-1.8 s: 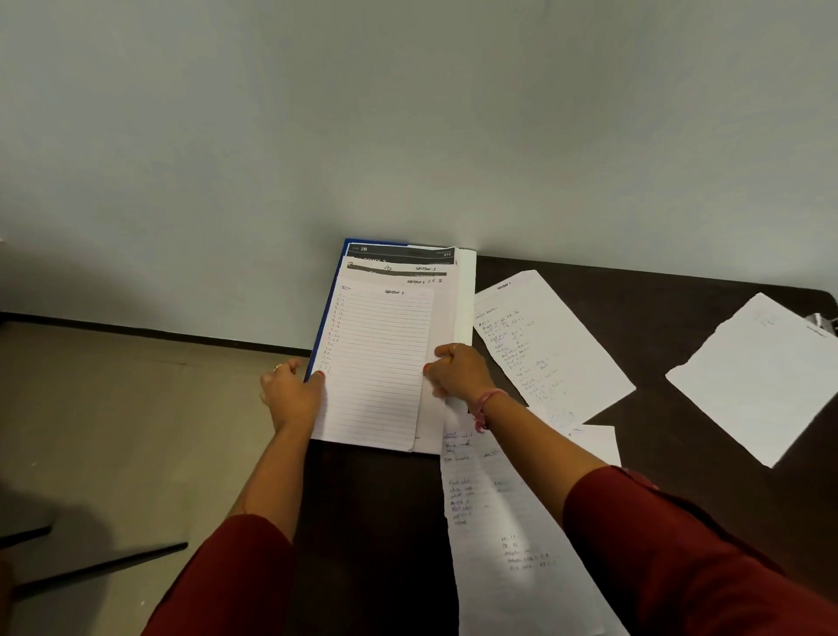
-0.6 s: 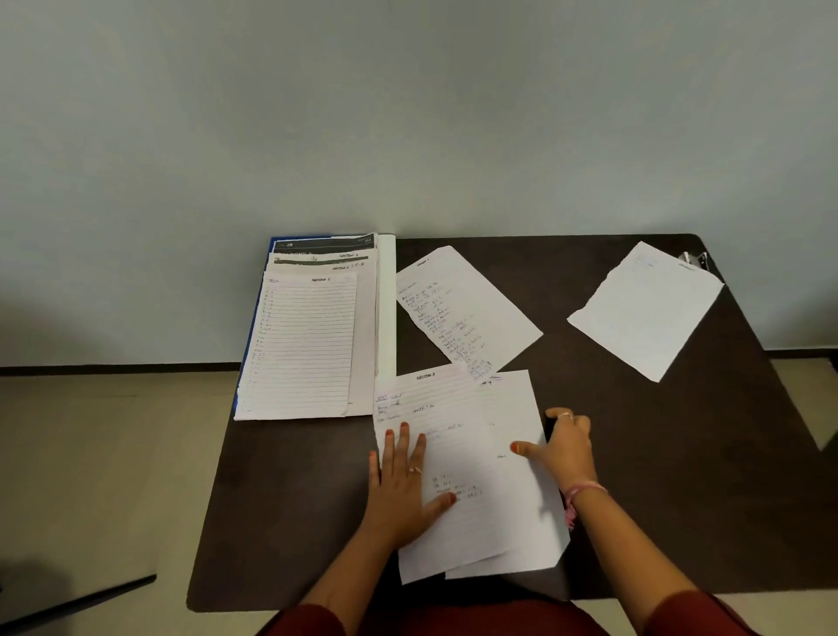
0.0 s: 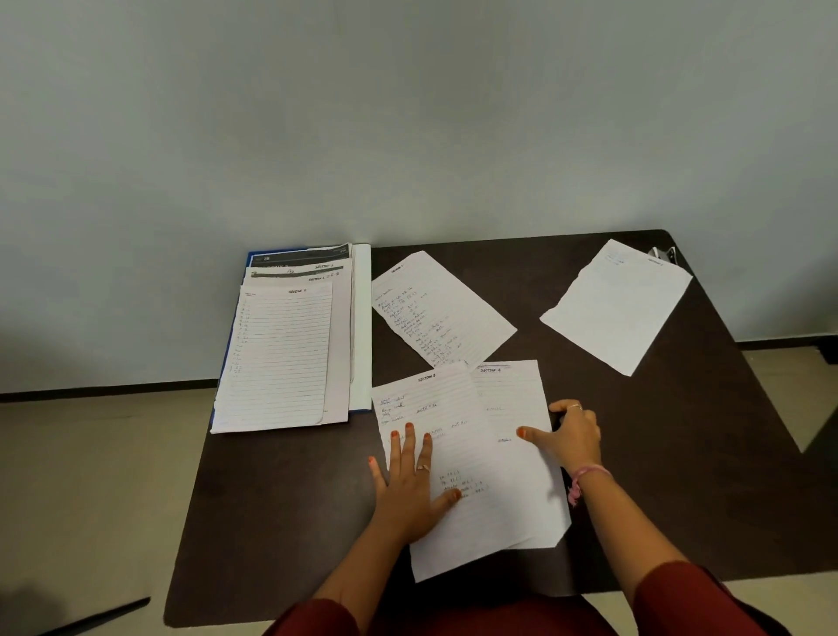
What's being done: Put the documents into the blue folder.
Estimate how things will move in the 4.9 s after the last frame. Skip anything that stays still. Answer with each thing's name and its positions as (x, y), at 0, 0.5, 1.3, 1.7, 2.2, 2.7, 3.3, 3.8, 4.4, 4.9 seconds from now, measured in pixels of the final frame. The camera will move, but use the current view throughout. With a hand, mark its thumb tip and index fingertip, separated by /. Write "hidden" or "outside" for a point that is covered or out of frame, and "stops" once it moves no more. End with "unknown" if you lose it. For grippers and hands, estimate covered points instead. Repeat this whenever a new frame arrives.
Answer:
densely handwritten lined sheet: (439, 312) (439, 312) (435, 306) (468, 300) (554, 332) (568, 370) (624, 345) (635, 304) (625, 302) (618, 305)
lined sheet with clipped corner: (517, 452) (534, 450) (536, 472) stops
left hand: (463, 489)/(423, 429) (459, 454)/(405, 410) (461, 448)/(404, 407) (463, 450)/(405, 408) (470, 381)/(438, 364) (527, 366)/(531, 354) (592, 322)/(582, 321) (590, 319)/(575, 302) (583, 308)/(559, 289) (574, 311)/(553, 295)
right hand: (517, 433)/(549, 413) (533, 365)/(547, 373) (485, 335)/(499, 317) (524, 310)/(534, 301) (591, 386)/(597, 366) (637, 409)/(634, 396) (676, 354)/(670, 348) (675, 334)/(675, 330) (654, 318)/(659, 325) (648, 323)/(658, 327)

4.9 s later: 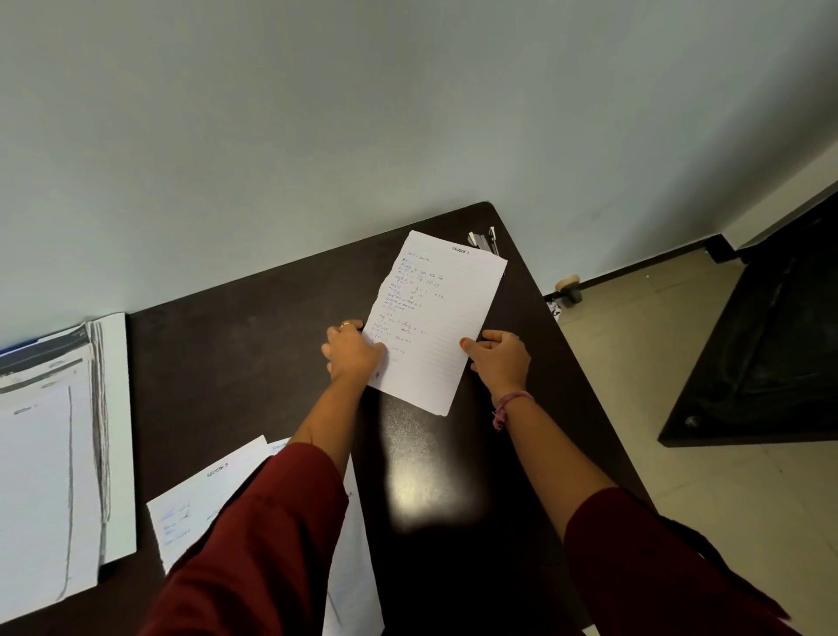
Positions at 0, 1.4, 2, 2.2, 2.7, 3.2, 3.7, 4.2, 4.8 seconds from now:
densely handwritten lined sheet: (431, 320) (302, 467) (227, 592) (222, 616) (219, 606) (237, 573) (235, 582) (264, 574) (283, 562)
lined sheet with scattered notes: (209, 505) (209, 505) (209, 505) (209, 505) (209, 505) (209, 505) outside hidden hidden
lined sheet with clipped corner: (354, 557) (354, 557) (354, 557) (354, 557) (354, 557) (354, 557) (354, 557) outside hidden
left hand: (380, 342)/(359, 323) (236, 490)/(248, 510) (164, 627)/(171, 627) outside outside (183, 631)/(174, 611) outside (176, 634)/(179, 615) (222, 613)/(235, 610)
right hand: (462, 339)/(479, 336) (348, 475)/(349, 467) (281, 561)/(278, 554) (272, 587)/(279, 565) (267, 576)/(276, 554) (288, 550)/(298, 518) (275, 542)/(288, 518) (312, 545)/(320, 525) (327, 545)/(353, 517)

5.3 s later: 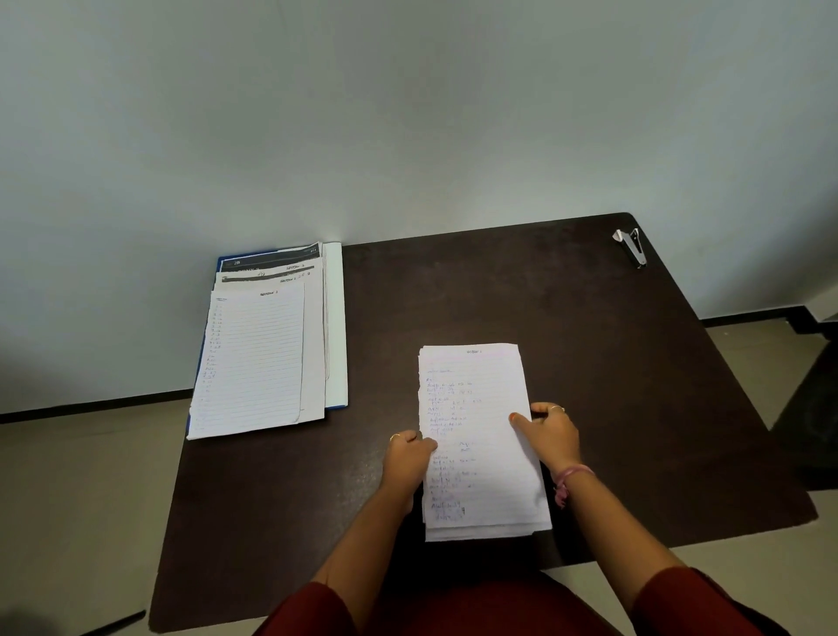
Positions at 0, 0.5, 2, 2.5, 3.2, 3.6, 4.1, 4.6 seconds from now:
densely handwritten lined sheet: (481, 433) (485, 423) (489, 337) (478, 341) (362, 348) (314, 391) (270, 383) (252, 370)
left hand: (435, 448)/(426, 455) (430, 429)/(436, 419) (431, 343)/(426, 328) (416, 330)/(419, 329) (303, 340)/(312, 346) (255, 410)/(271, 403) (207, 407)/(218, 398) (193, 390)/(201, 384)
right hand: (514, 416)/(525, 414) (516, 406)/(518, 409) (539, 333)/(536, 312) (530, 337)/(521, 332) (416, 362)/(412, 366) (368, 393)/(359, 392) (317, 376)/(318, 364) (295, 359)/(301, 345)

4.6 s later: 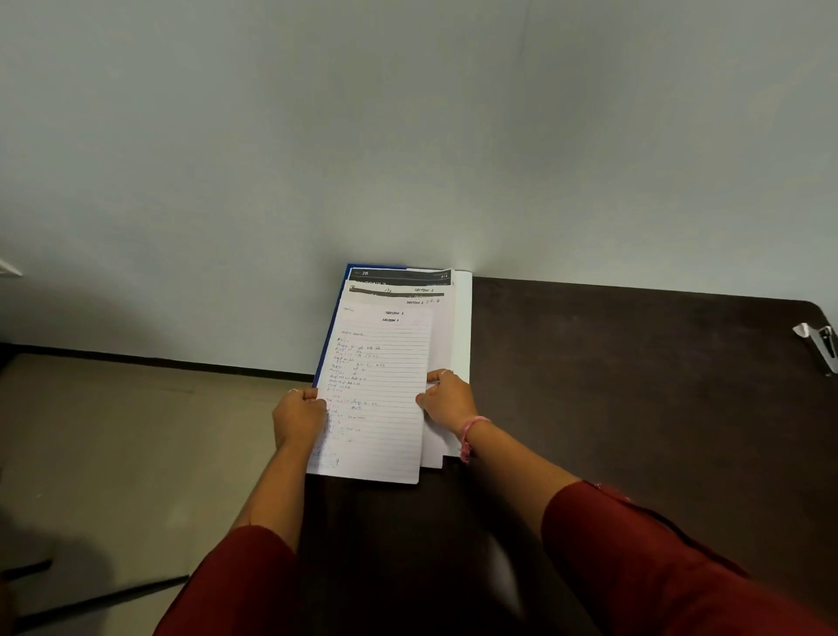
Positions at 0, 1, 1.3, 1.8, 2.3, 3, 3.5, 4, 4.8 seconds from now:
densely handwritten lined sheet: (373, 396) (370, 399) (368, 403) (393, 424) (498, 443) (644, 486) (647, 489) (668, 492) (651, 486)
blue folder with papers on it: (399, 308) (392, 358) (391, 361) (415, 379) (527, 398) (666, 433) (663, 439) (662, 429) (662, 429)
left hand: (314, 403)/(321, 398) (330, 367)/(314, 389) (321, 366)/(321, 390) (333, 391)/(338, 410) (438, 411)/(446, 432) (578, 462)/(590, 480) (592, 457)/(577, 480) (676, 528)/(618, 450) (632, 519)/(595, 452)
right hand: (421, 396)/(425, 380) (454, 359)/(458, 380) (463, 381)/(456, 370) (496, 394)/(485, 383) (609, 421)/(599, 407) (760, 451)/(742, 437) (743, 457)/(732, 448) (688, 429)/(680, 393) (646, 400)/(649, 391)

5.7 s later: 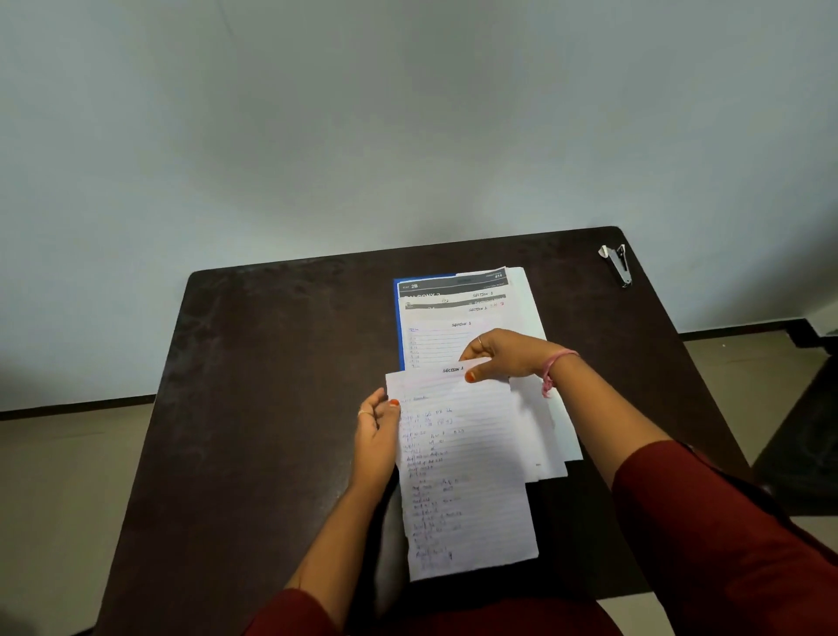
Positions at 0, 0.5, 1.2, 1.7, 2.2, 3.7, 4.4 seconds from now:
densely handwritten lined sheet: (461, 467) (454, 496) (451, 498) (449, 502) (451, 521) stops
mostly blank lined sheet: hidden hidden hidden (436, 408) (434, 432) hidden hidden
left hand: (396, 403)/(389, 392) (393, 412)/(397, 407) (394, 429)/(399, 421) (384, 428)/(369, 384) (392, 468)/(402, 455) (394, 473)/(404, 464) (393, 473)/(396, 468)
right hand: (466, 376)/(459, 368) (455, 402)/(445, 388) (478, 395)/(472, 387) (470, 425)/(468, 422) (483, 441)/(473, 432) (464, 421)/(455, 420) (468, 431)/(464, 432)

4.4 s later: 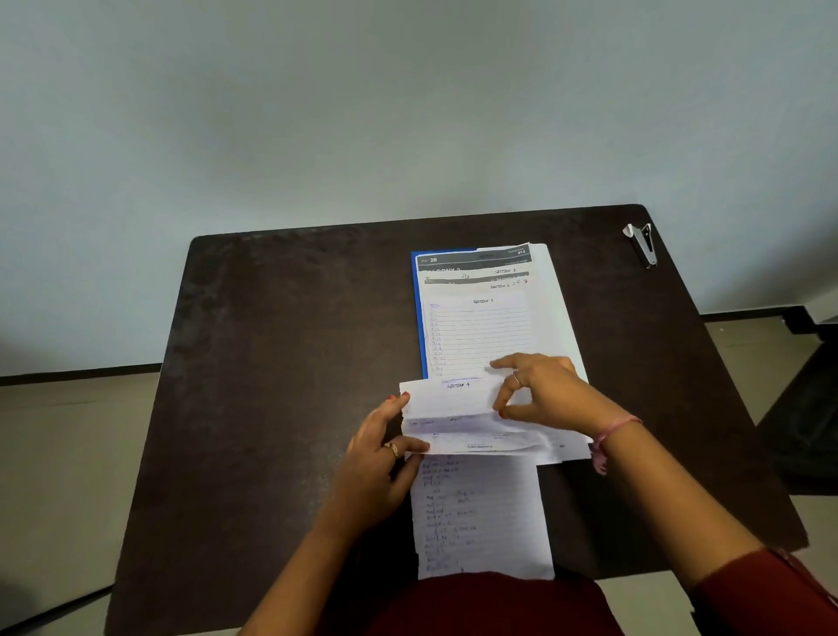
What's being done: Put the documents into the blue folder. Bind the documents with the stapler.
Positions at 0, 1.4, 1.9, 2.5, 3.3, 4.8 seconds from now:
densely handwritten lined sheet: (479, 501) (477, 474) (471, 477) (464, 435) (521, 395) (569, 363)
left hand: (423, 455)/(423, 449) (412, 429)/(375, 407) (421, 419)/(419, 420) (396, 384)/(405, 378) (414, 279)/(435, 300) (512, 312)/(525, 315)
right hand: (497, 413)/(494, 414) (519, 385)/(514, 398) (504, 399)/(498, 380) (515, 440)/(514, 416) (572, 407)/(565, 379) (655, 263)/(669, 257)

